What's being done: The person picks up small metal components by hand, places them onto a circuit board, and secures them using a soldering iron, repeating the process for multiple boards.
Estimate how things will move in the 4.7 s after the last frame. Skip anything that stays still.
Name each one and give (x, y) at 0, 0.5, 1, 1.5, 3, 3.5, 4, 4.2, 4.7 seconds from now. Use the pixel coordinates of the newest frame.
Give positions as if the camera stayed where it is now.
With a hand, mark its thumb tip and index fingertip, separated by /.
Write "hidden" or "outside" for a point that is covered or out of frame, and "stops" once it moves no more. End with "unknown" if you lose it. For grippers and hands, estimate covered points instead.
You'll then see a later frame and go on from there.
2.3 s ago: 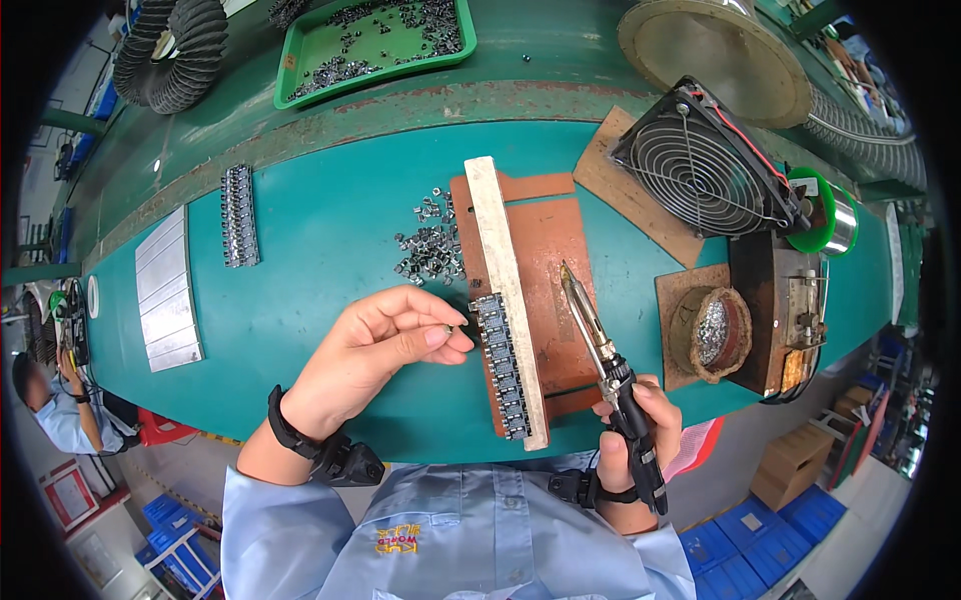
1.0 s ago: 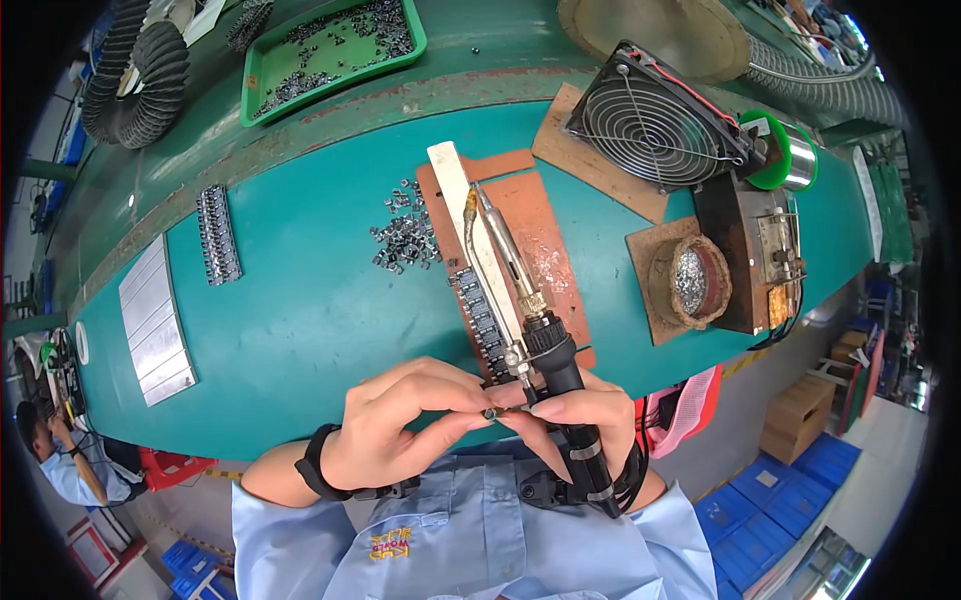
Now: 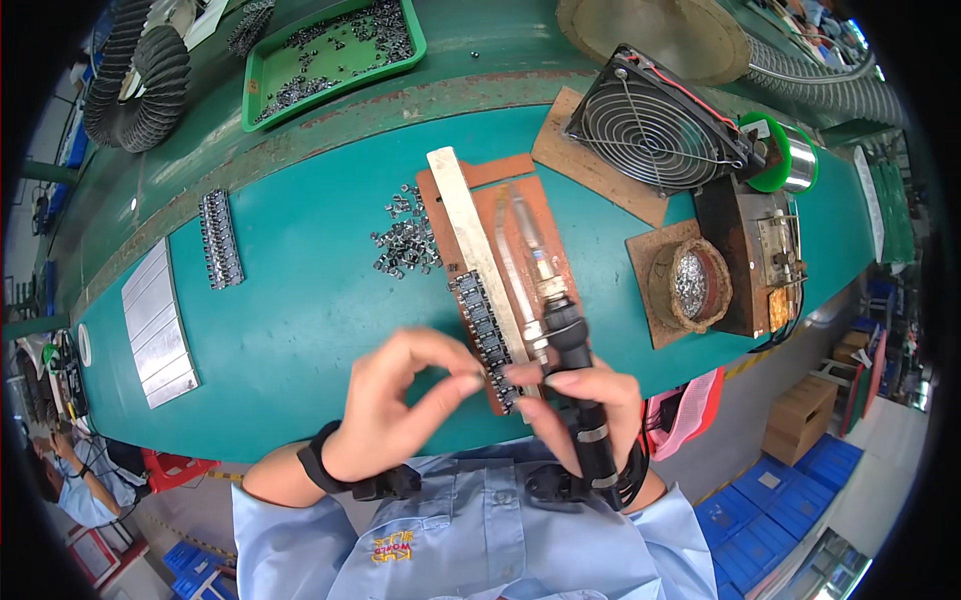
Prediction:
soldering iron: (568, 337) (608, 331) (608, 332) (605, 334) (562, 391) (564, 386) (560, 386) (661, 378) (701, 388)
small metal component: (483, 375) (456, 303) stops
left hand: (468, 380)/(455, 364) (445, 307)/(435, 298) (446, 307)/(435, 297) (446, 307)/(432, 294) (451, 306)/(438, 300) unknown
right hand: (521, 402)/(557, 374) (580, 374)/(606, 357) (579, 376)/(604, 360) (569, 378)/(600, 360) (565, 445)/(576, 390) (566, 443)/(581, 387) (566, 451)/(582, 388) (624, 435)/(665, 388) (670, 409)/(703, 394)

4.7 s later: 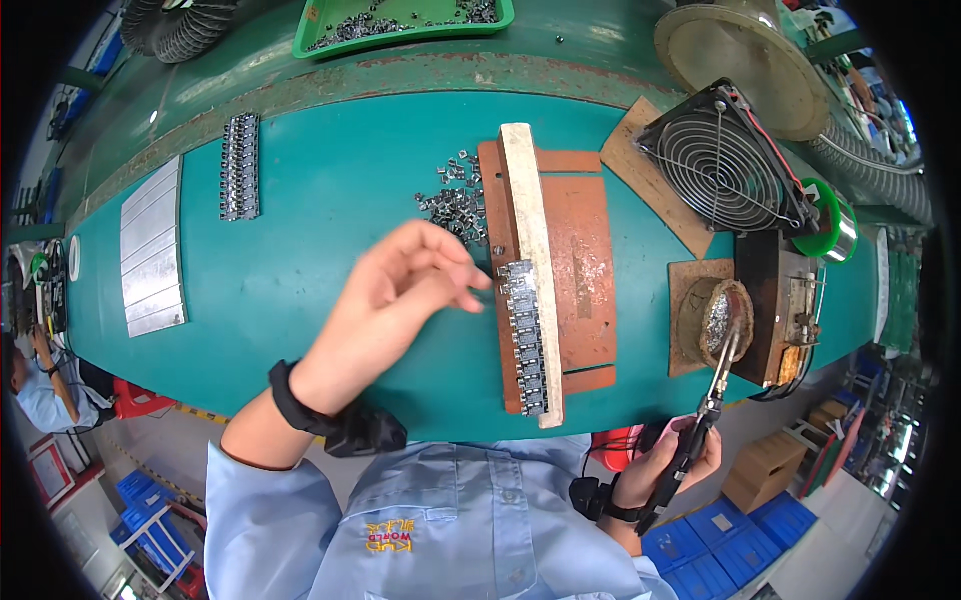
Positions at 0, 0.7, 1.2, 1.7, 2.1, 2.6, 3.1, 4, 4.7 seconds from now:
soldering iron: (703, 423) (652, 375) (647, 376) (642, 374) (638, 391) (588, 409) (600, 402) (644, 399) (646, 378)
small metal component: hidden (447, 247) (487, 301) (505, 306) stops
left hand: (463, 274)/(458, 262) (433, 250)/(437, 241) (474, 310)/(474, 296) (489, 310)/(485, 286) (489, 310)/(483, 288) (497, 310)/(484, 296) (500, 311)/(486, 297) (503, 309)/(486, 298) (406, 236)/(402, 221)
right hand: (671, 437)/(703, 429) (621, 409)/(667, 385) (612, 413)/(662, 388) (605, 417)/(656, 393) (611, 442)/(663, 395) (577, 467)/(612, 416) (590, 461)/(624, 409) (611, 457)/(648, 398) (625, 429)/(666, 379)

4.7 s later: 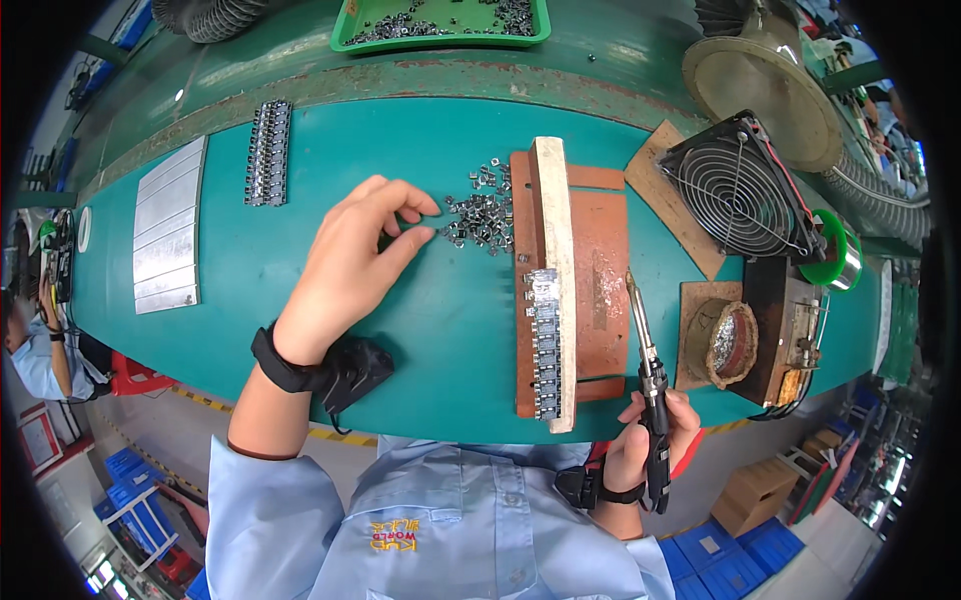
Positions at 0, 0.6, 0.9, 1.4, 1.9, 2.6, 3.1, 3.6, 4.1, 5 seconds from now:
soldering iron: (653, 390) (647, 393) (646, 391) (641, 387) (644, 388) (603, 424) (609, 427) (638, 424) (654, 389) (650, 390)
small metal component: hidden (494, 276) (512, 326) (525, 325) stops
left hand: (432, 235)/(429, 221) (475, 285)/(476, 274) (497, 329)/(503, 320) (510, 325)/(502, 308) (512, 331)/(502, 303) (522, 331)/(511, 298) (521, 332)/(511, 299) unknown
right hand: (630, 438)/(671, 392) (619, 437)/(661, 394) (618, 434)/(660, 394) (611, 430)/(656, 396) (617, 436)/(660, 395) (594, 478)/(622, 436) (595, 480)/(628, 436) (608, 478)/(645, 427) (636, 439)/(672, 390) (624, 434)/(661, 393)

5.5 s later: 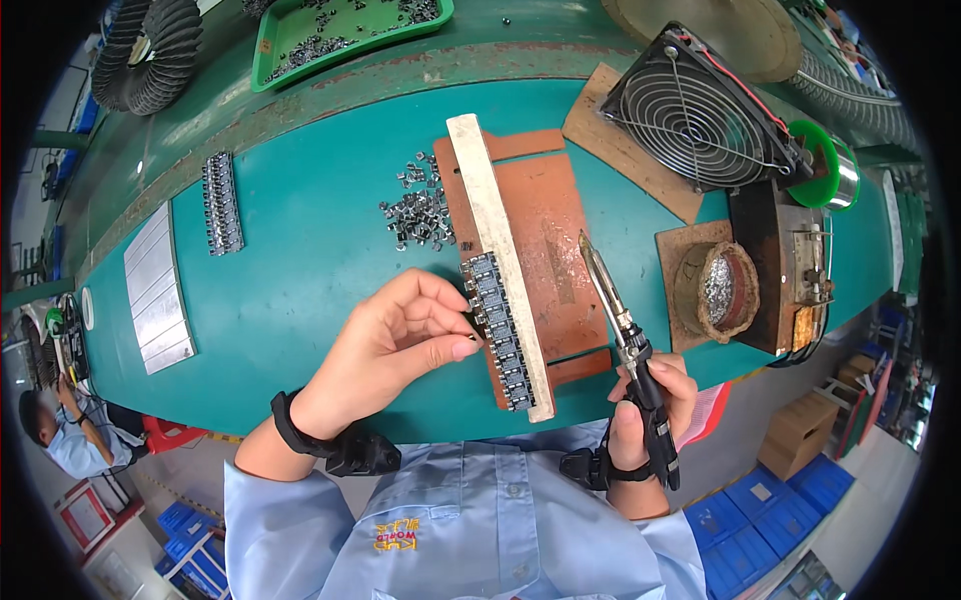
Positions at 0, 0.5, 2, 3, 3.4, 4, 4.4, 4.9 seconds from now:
soldering iron: (635, 355) (635, 357) (590, 418) (588, 415) (630, 410) (693, 392) (651, 356) (648, 351)
right hand: (613, 410)/(652, 361) (611, 417)/(651, 365) (588, 469)/(612, 430) (587, 484)/(614, 423) (611, 475)/(644, 422) (666, 424)/(711, 390) (628, 403)/(665, 354) (625, 395)/(663, 353)

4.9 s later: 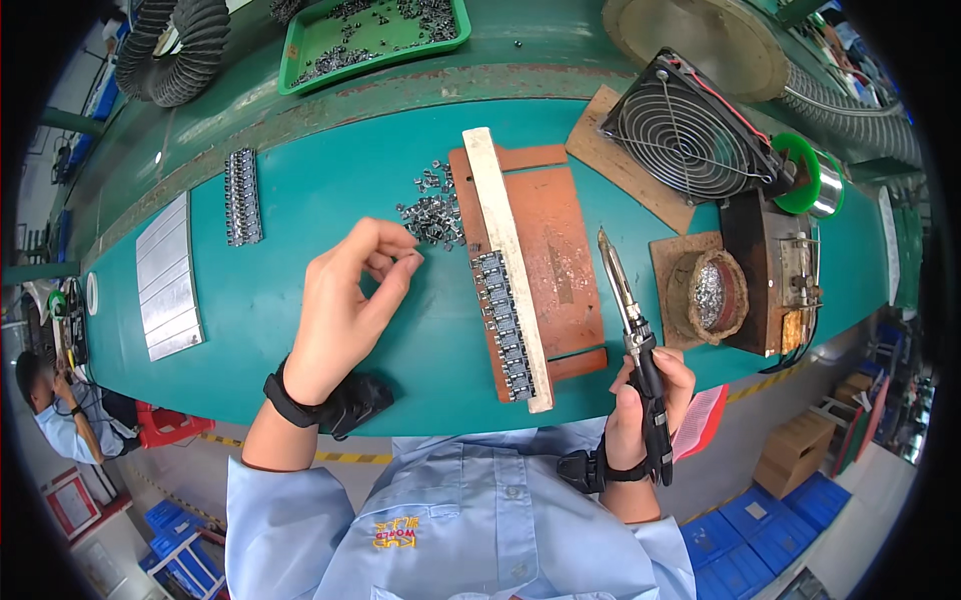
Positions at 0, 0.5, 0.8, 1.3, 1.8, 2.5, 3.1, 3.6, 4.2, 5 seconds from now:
soldering iron: (641, 351) (639, 350) (637, 351) (634, 349) (635, 351) (608, 422) (588, 423) (592, 422) (594, 418) (682, 390)
small metal component: (417, 253) (477, 346) (490, 342) stops
left hand: (411, 268)/(406, 253) (467, 352)/(468, 340) (473, 343)/(467, 314) (478, 343)/(469, 310) (479, 345)/(468, 309) (477, 340)/(469, 322) (482, 340)/(469, 329) unknown
right hand: (620, 392)/(656, 353) (618, 399)/(653, 355) (616, 402)/(652, 356) (615, 405)/(652, 357) (615, 405)/(652, 357) (600, 471)/(632, 424) (583, 480)/(608, 430) (582, 474)/(607, 432) (586, 470)/(612, 427) (664, 417)/(703, 384)

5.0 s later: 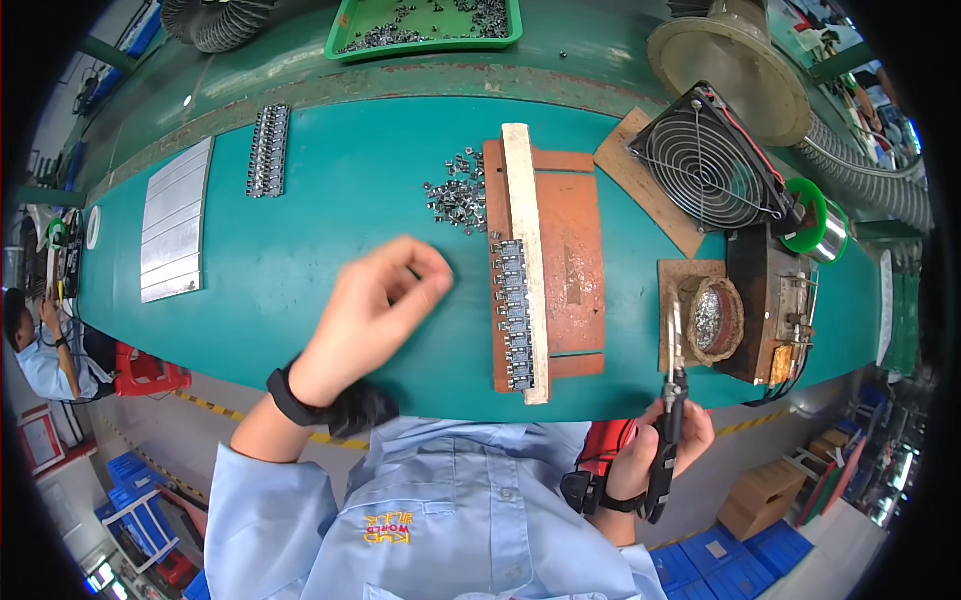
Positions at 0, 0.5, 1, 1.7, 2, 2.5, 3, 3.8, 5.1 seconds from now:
soldering iron: (671, 405) (635, 358) (638, 360) (637, 360) (638, 361) (596, 432) (586, 427) (589, 430) (605, 365)
small metal component: hidden (435, 222) (472, 344) (494, 342) (496, 343) (503, 341) (508, 339) (510, 338) (492, 338)
left hand: (441, 288)/(436, 285) (425, 230)/(422, 221) (466, 343)/(475, 335) (483, 339)/(476, 313) (486, 340)/(482, 311) (489, 338)/(482, 313) (494, 336)/(478, 317) (497, 335)/(477, 325) (454, 240)/(457, 225)
right hand: (651, 429)/(692, 403) (611, 390)/(653, 362) (614, 394)/(653, 362) (612, 393)/(654, 362) (614, 395)/(655, 364) (587, 476)/(625, 439) (576, 473)/(612, 434) (578, 473)/(613, 438) (561, 404)/(607, 371)

